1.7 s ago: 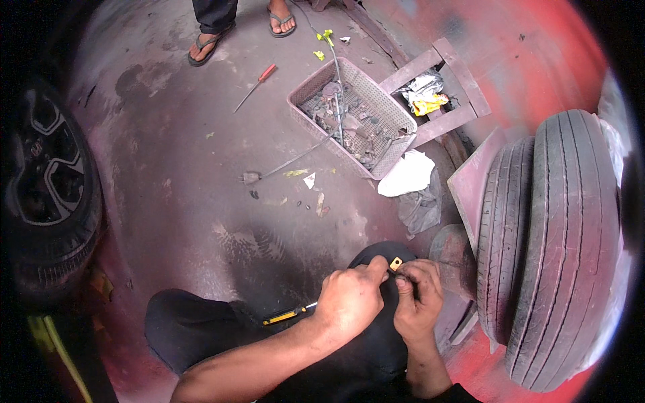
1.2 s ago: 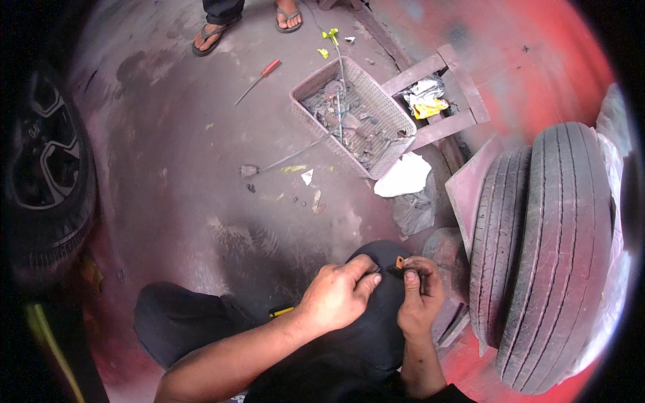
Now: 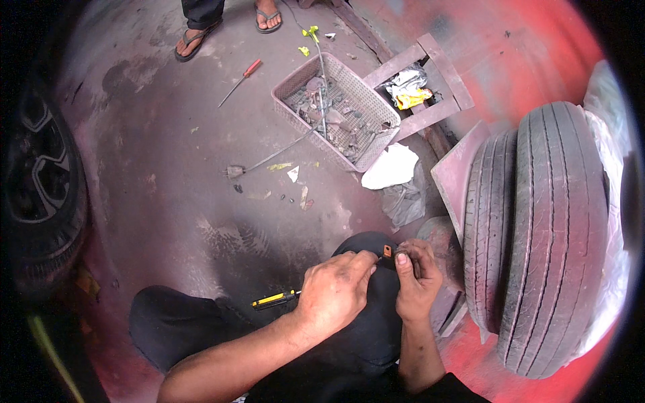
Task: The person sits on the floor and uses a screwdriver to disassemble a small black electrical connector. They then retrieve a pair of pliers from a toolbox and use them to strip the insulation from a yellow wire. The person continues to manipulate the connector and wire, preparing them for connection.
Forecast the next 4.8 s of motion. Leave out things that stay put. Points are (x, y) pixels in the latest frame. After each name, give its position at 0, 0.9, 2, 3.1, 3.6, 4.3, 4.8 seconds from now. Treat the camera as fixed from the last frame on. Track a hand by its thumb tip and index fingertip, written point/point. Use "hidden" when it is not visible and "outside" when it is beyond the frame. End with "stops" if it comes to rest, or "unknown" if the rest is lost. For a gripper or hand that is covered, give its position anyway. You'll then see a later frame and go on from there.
yellow and black screwdriver: (290, 295) (286, 289) (278, 274) (274, 287) (258, 289) (249, 269) (242, 255)
black connector with brass terminals: (389, 253) (386, 250) (386, 248) (398, 254) (403, 223) (348, 225) (338, 238)
left hand: (369, 269)/(370, 262) (365, 266)/(366, 261) (359, 269)/(367, 257) (353, 258)/(354, 246) (352, 247)/(353, 227) (345, 244)/(334, 230) (324, 245)/(322, 219)
right hand: (399, 257)/(399, 251) (396, 251)/(394, 249) (393, 256)/(393, 250) (410, 254)/(408, 249) (420, 225)/(412, 216) (357, 238)/(359, 208) (350, 241)/(339, 220)

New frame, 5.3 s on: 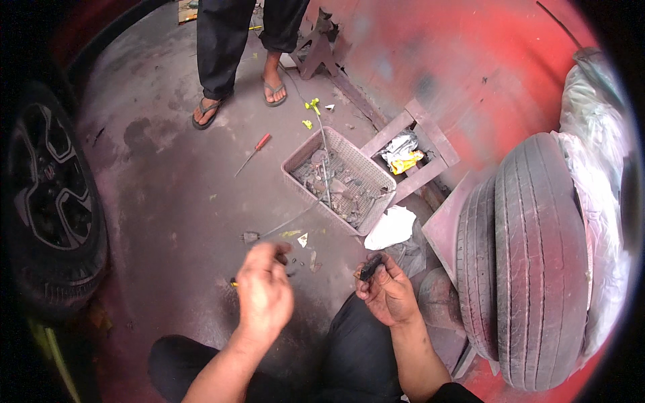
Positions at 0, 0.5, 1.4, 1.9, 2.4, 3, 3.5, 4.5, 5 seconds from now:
yellow and black screwdriver: (235, 283) (317, 295) (236, 297) (250, 307) (255, 312) (278, 345) (282, 335) (290, 316) (270, 330)
black connector with brass terminals: (370, 267) (363, 258) (339, 273) (346, 275) (343, 280) (373, 304) (374, 308) (379, 310) (384, 291)
left hand: (276, 267)/(289, 259) (251, 241)/(276, 254) (307, 287)/(311, 276) (325, 290)/(330, 275) (327, 289)/(332, 274) (356, 316)/(364, 295) (366, 315)/(369, 301) (370, 319)/(374, 302) (355, 305)/(356, 290)
right hand: (384, 268)/(375, 257) (366, 266)/(366, 250) (341, 282)/(352, 264) (347, 284)/(356, 270) (349, 289)/(354, 283) (377, 318)/(386, 313) (377, 320)/(387, 316) (381, 319)/(389, 316) (386, 303)/(397, 280)

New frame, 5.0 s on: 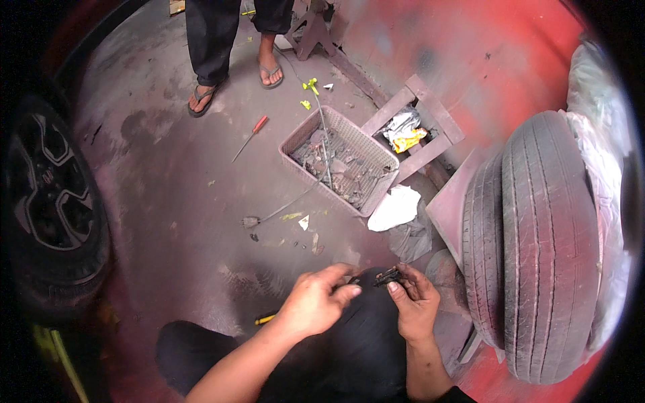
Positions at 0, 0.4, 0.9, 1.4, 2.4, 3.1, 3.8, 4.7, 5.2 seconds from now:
yellow and black screwdriver: (268, 318) (277, 323) (290, 326) (302, 305) hidden (292, 327) (295, 309) (312, 317) (231, 300)
black connector with brass terminals: (386, 276) (375, 272) (378, 276) (379, 277) (389, 274) (383, 276) (383, 271) (392, 271) (349, 232)
black plastic connector cover: hidden hidden hidden hidden hidden hidden (369, 279) (344, 260) (272, 248)
left hand: (355, 291)/(356, 275) (361, 287)/(359, 276) (367, 290)/(365, 280) (373, 292)/(366, 286) (342, 275)/(342, 267) (363, 299)/(360, 292) (374, 283)/(366, 274) (340, 266)/(336, 272) (264, 248)/(261, 256)
right hand: (388, 289)/(399, 264) (381, 281)/(389, 260) (389, 275)/(392, 264) (382, 286)/(384, 276) (397, 271)/(401, 262) (385, 273)/(393, 267) (388, 275)/(393, 266) (407, 265)/(397, 254) (364, 218)/(347, 210)

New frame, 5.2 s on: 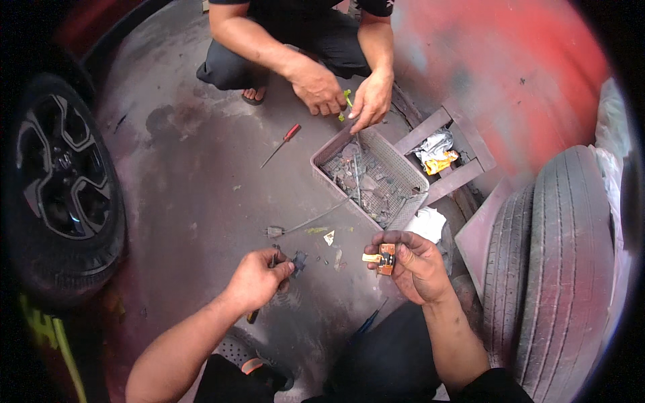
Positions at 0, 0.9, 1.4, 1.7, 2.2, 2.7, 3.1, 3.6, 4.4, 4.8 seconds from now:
yellow and black screwdriver: (253, 314) (276, 295) (280, 290) (266, 294) (265, 280) (261, 287) (261, 287) (256, 273) stops
black connector with brass terminals: (383, 259) (355, 220) (359, 218) (352, 217) (351, 217) (350, 218) (343, 223) (333, 235) (329, 240) (330, 240)
black plastic connector cover: (298, 263) (292, 253) (297, 250) (281, 255) (278, 240) stops
left hand: (291, 263)/(286, 271) (287, 257)/(288, 260) (293, 259)/(294, 257) (280, 263)/(279, 260) (281, 250)/(280, 239) (273, 249)/(267, 238) (274, 245)/(268, 234) (265, 299)/(263, 292) (251, 287)/(247, 280) (252, 284)/(248, 279)
right hand: (401, 246)/(384, 236) (361, 223)/(358, 208) (363, 225)/(362, 206) (355, 225)/(356, 203) (353, 226)/(354, 203) (351, 225)/(354, 204) (343, 230)/(346, 207) (339, 241)/(340, 221) (334, 245)/(333, 231) (336, 245)/(333, 230)

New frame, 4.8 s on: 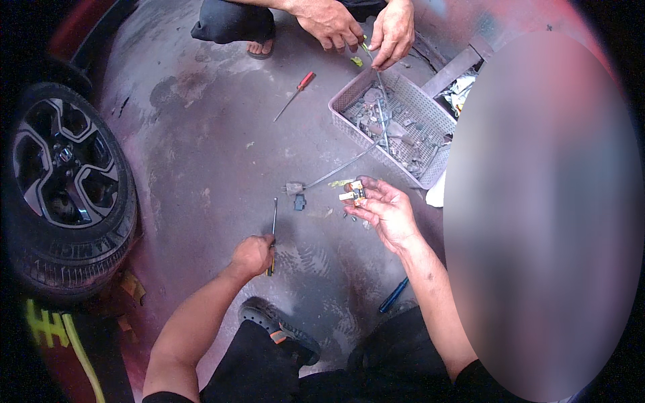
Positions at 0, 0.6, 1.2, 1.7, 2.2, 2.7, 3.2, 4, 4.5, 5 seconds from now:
yellow and black screwdriver: (273, 240) (272, 261) stops
black connector with brass terminals: (356, 192) (357, 194) (345, 202) (345, 204) (339, 208) (329, 213) (325, 216) (307, 207) (320, 200) (321, 225)
left hand: (273, 250)/(268, 245) (291, 249)/(290, 241) (337, 244)/(345, 203) (318, 225)/(311, 196) (328, 225)/(325, 206) (313, 225)/(312, 214) (312, 225)/(311, 227) (296, 213)/(298, 220) (308, 204)/(309, 210) (311, 225)/(310, 229)
right hand: (362, 198)/(359, 181) (365, 198)/(363, 179) (355, 210)/(350, 184) (355, 212)/(349, 186) (350, 212)/(345, 186) (335, 217)/(329, 197) (332, 218)/(326, 204) (378, 297)/(377, 297) (369, 306)/(370, 306) (348, 342)/(345, 330)

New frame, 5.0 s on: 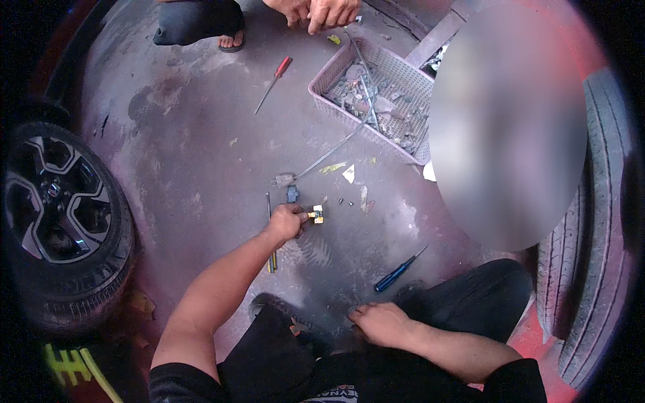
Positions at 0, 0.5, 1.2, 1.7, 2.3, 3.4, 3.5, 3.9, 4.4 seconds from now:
black connector with brass terminals: (316, 215) (316, 216) (311, 226) stops
left hand: (307, 215)/(306, 219) (306, 216)/(306, 220) (300, 233)/(298, 233) (263, 369)/(259, 366) unknown
right hand: (359, 331)/(355, 320) (361, 326)/(351, 316) (358, 321)/(351, 314) (357, 359)/(356, 345) outside unknown

